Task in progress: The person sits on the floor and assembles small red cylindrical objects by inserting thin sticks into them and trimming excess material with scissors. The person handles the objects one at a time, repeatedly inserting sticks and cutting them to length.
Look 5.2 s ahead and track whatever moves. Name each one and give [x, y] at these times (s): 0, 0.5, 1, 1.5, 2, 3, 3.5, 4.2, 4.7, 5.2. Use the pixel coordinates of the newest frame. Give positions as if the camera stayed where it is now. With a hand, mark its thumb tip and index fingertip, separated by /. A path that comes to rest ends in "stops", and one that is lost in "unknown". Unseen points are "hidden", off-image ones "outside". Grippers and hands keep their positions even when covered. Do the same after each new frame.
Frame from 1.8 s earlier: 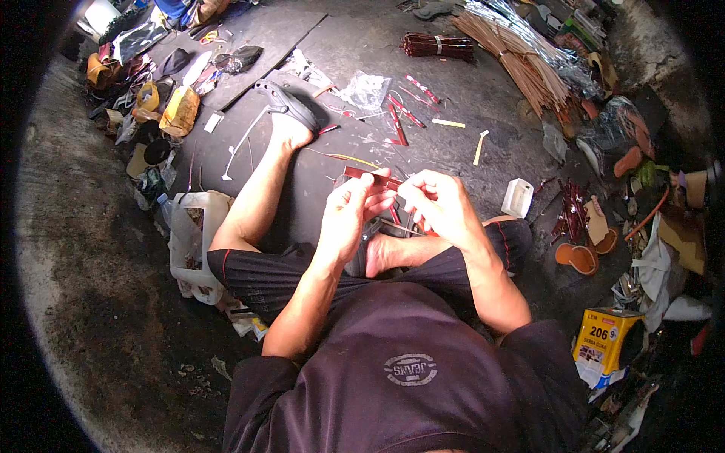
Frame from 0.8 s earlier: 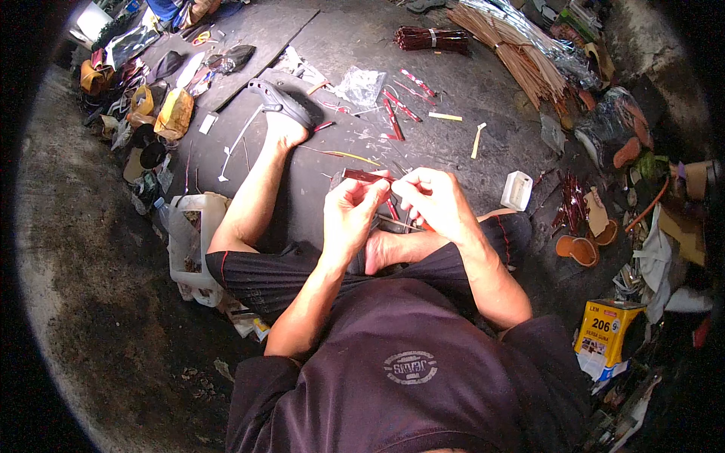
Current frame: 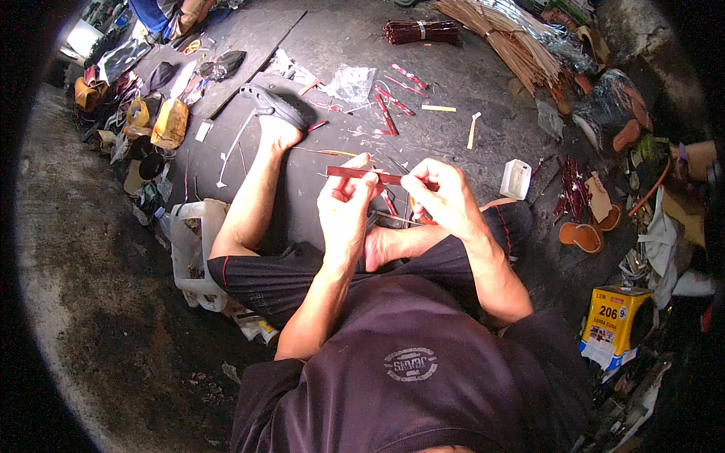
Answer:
orange-handled scissors: [417, 213] [417, 213] [417, 213] [417, 213] [417, 213] [417, 208] [390, 197] [417, 190] [418, 203] [418, 203]
glossy dark red strap: [369, 176] [367, 173] [367, 176] [368, 178] [370, 174] [335, 156] [335, 158] [328, 160] [356, 168] [350, 168]
left hand: [372, 174]/[366, 158] [367, 172]/[371, 161] [378, 176]/[369, 160] [375, 176]/[360, 151] [372, 175]/[364, 160] [321, 162]/[324, 151] [327, 165]/[330, 152] [322, 163]/[324, 154] [357, 171]/[353, 160] [351, 174]/[349, 157]
right hand: [406, 182]/[409, 188] [400, 179]/[402, 182] [399, 180]/[402, 183] [395, 182]/[397, 183] [381, 215]/[376, 196] [417, 235]/[413, 201] [386, 224]/[406, 190] [416, 205]/[428, 187] [402, 161]/[396, 156] [402, 169]/[389, 167]

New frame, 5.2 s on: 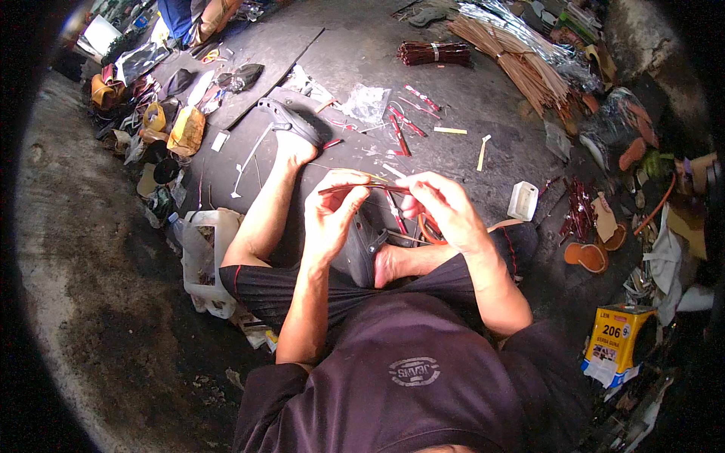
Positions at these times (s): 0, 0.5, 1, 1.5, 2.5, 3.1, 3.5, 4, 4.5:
glossy dark red strap: [365, 187] [394, 170] [389, 183] [410, 197] [410, 187] [425, 175] [467, 195] hidden hidden
left hand: [365, 192]/[364, 176] [355, 185]/[367, 177] [341, 171]/[365, 167] [404, 194]/[395, 170] [415, 192]/[410, 176] [392, 197]/[384, 190] [369, 189]/[364, 171] [395, 221]/[398, 211] [384, 215]/[395, 216]
right hand: [414, 189]/[401, 187] [438, 180]/[423, 172] [429, 192]/[420, 191] [427, 213]/[428, 206] [432, 203]/[435, 193] [449, 198]/[461, 192] [482, 212]/[477, 204] [543, 199]/[539, 196] [404, 231]/[390, 219]

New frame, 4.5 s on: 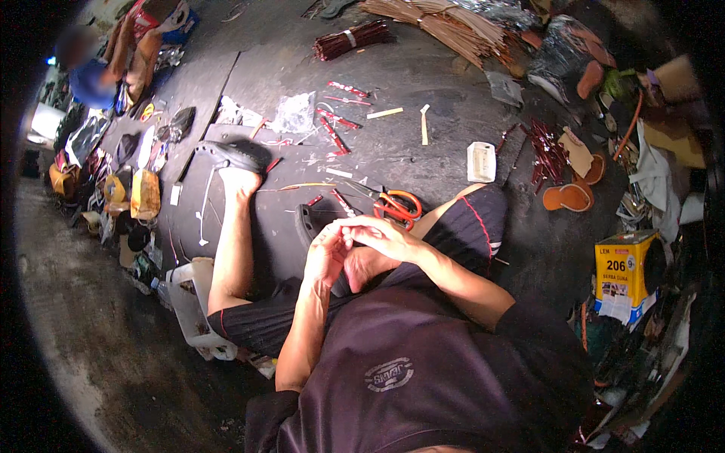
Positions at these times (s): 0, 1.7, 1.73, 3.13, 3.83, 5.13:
glossy dark red strap: [334, 136] [334, 136] [334, 136] [329, 134] [325, 164] [306, 193]
thin red strip: hidden [316, 210] [320, 205] [393, 165] hidden [361, 176]
left hand: [336, 223]/[347, 220] [310, 224]/[312, 220] [313, 219]/[316, 216] [336, 149]/[324, 147] [349, 173]/[346, 178] [295, 190]/[305, 172]
right hand: [356, 235]/[341, 226] [323, 207]/[328, 197] [326, 210]/[330, 201] [398, 169]/[395, 169] [365, 179]/[363, 178] [370, 181]/[365, 178]

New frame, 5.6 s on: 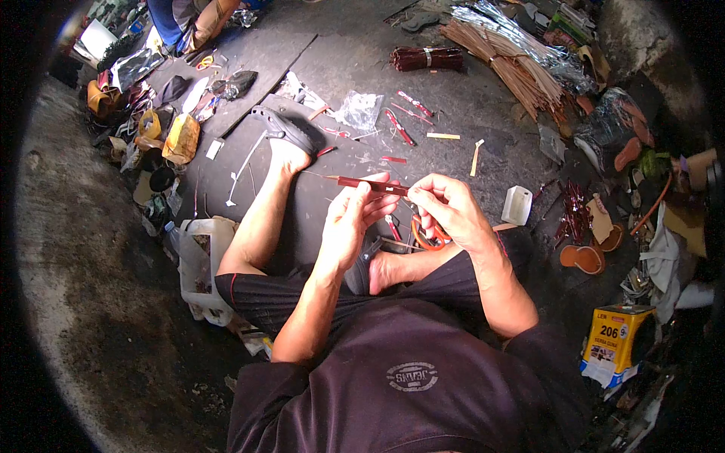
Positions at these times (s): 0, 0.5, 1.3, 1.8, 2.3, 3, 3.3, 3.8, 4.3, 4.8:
orange-handled scissors: [425, 230] [425, 230] [425, 230] [425, 230] [425, 230] [425, 230] [425, 230] [423, 218] [420, 213] [399, 212]
glossy dark red strap: [379, 187] [379, 188] [381, 192] [381, 193] [380, 198] [380, 196] [372, 200] [347, 180] [326, 179] [339, 180]
left hand: [364, 183]/[384, 175] [365, 185]/[386, 179] [389, 195]/[387, 180] [389, 193]/[369, 166] [382, 194]/[371, 171] [390, 198]/[386, 180] [388, 196]/[383, 185] [351, 179]/[350, 169] [328, 180]/[327, 173] [345, 180]/[343, 171]
right hand: [414, 193]/[410, 199] [406, 192]/[403, 197] [405, 196]/[406, 199] [409, 197]/[411, 200] [402, 198]/[408, 200] [406, 192]/[407, 191] [402, 197]/[403, 196] [432, 234]/[440, 216] [418, 233]/[425, 217] [396, 237]/[417, 197]

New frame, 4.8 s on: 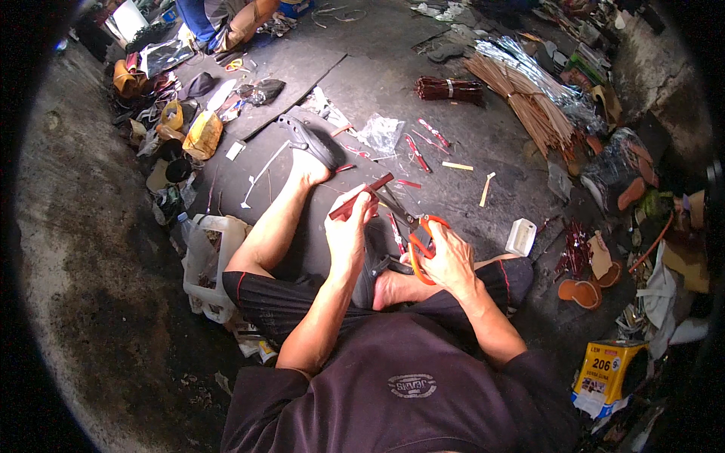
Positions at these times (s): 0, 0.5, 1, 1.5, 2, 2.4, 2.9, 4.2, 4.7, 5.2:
orange-handled scissors: [415, 230] [420, 232] [438, 237] [449, 243] stops
glossy dark red strap: [361, 195] [368, 194] [375, 203] [403, 223] [408, 206] [400, 196] [393, 216] [407, 198] [410, 211] [419, 209]
left hand: [365, 195]/[364, 188] [373, 193]/[371, 186] [381, 200]/[381, 198] [406, 225]/[406, 218] [413, 212]/[413, 204] [404, 192]/[404, 183] [395, 215]/[391, 194] [381, 197]/[381, 184] [375, 204]/[381, 190] [387, 205]/[394, 190]
right hand: [406, 256]/[430, 219] [421, 252]/[432, 231] [439, 237]/[453, 228] [414, 231]/[412, 230] [423, 217]/[421, 214] [424, 207]/[425, 192] [409, 228]/[408, 224] [443, 215]/[440, 209] [450, 215]/[438, 214] [449, 215]/[437, 210]

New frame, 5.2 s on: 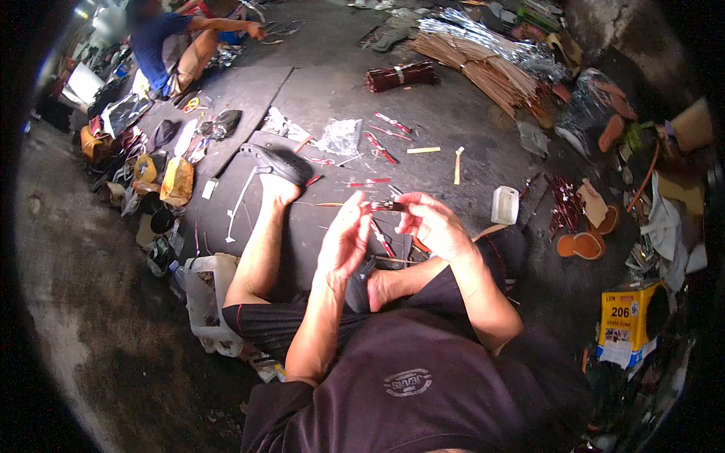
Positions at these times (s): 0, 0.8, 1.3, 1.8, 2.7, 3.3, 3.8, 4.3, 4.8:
glossy dark red strap: [384, 206] [381, 211] [371, 213] [367, 219] [374, 222] [392, 206] [404, 225] [564, 210] hidden
left hand: [350, 210]/[356, 193] [375, 206]/[384, 206] [370, 213]/[367, 204] [369, 220]/[366, 208] [340, 218]/[346, 211] [370, 224]/[379, 225] [358, 219]/[371, 220] [349, 198]/[354, 195] [373, 218]/[342, 208]
right hand: [415, 204]/[401, 202] [400, 226]/[395, 209] [390, 220]/[389, 212] [381, 229]/[384, 220] [406, 224]/[401, 219] [415, 211]/[404, 206] [427, 227]/[418, 228] [558, 207]/[561, 209] [514, 186]/[519, 190]

